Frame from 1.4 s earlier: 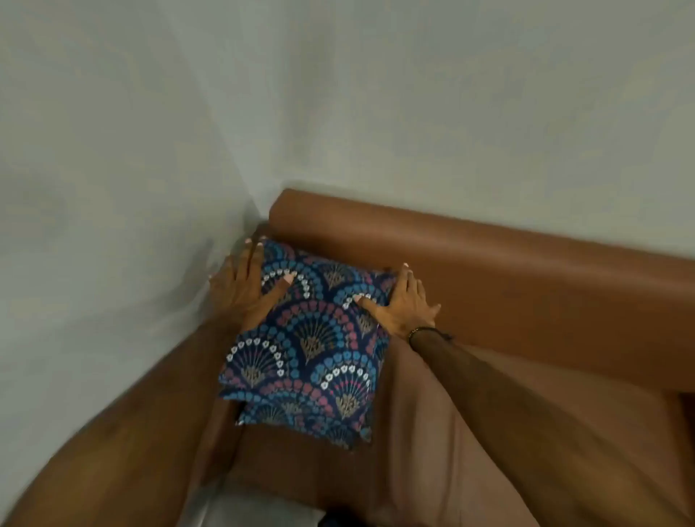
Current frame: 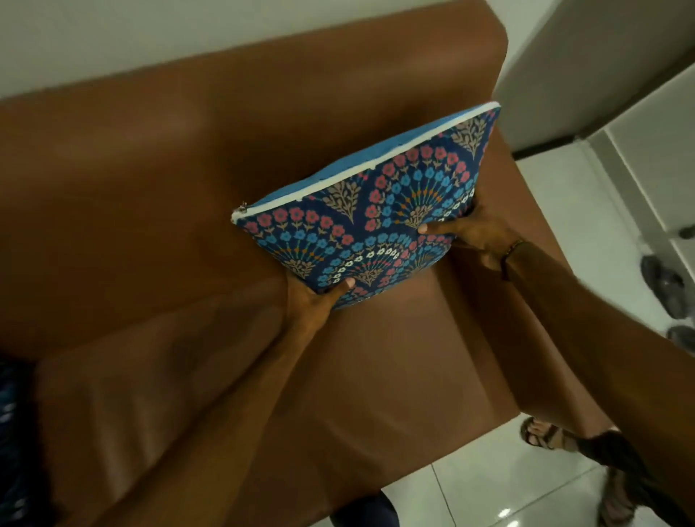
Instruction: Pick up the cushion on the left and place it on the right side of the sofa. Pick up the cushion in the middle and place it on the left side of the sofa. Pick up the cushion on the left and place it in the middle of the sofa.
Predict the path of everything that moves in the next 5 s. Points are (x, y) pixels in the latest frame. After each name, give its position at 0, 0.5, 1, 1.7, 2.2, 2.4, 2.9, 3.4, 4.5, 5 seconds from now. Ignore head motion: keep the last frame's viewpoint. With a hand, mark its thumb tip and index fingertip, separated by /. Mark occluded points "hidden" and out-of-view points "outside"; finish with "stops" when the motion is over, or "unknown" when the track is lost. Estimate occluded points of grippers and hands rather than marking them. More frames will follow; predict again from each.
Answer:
blue fan-patterned cushion: (378, 217) (384, 229) (356, 243) stops
blue fan-patterned cushion: (13, 440) (13, 440) outside (88, 344) (167, 301) (169, 301) (158, 314) (158, 314) (145, 309) (154, 303)
left hand: (353, 284)/(312, 254) (313, 301)/(279, 260) outside outside (58, 387)/(15, 352) (48, 409)/(21, 371) outside outside (72, 392)/outside (90, 369)/(17, 347)

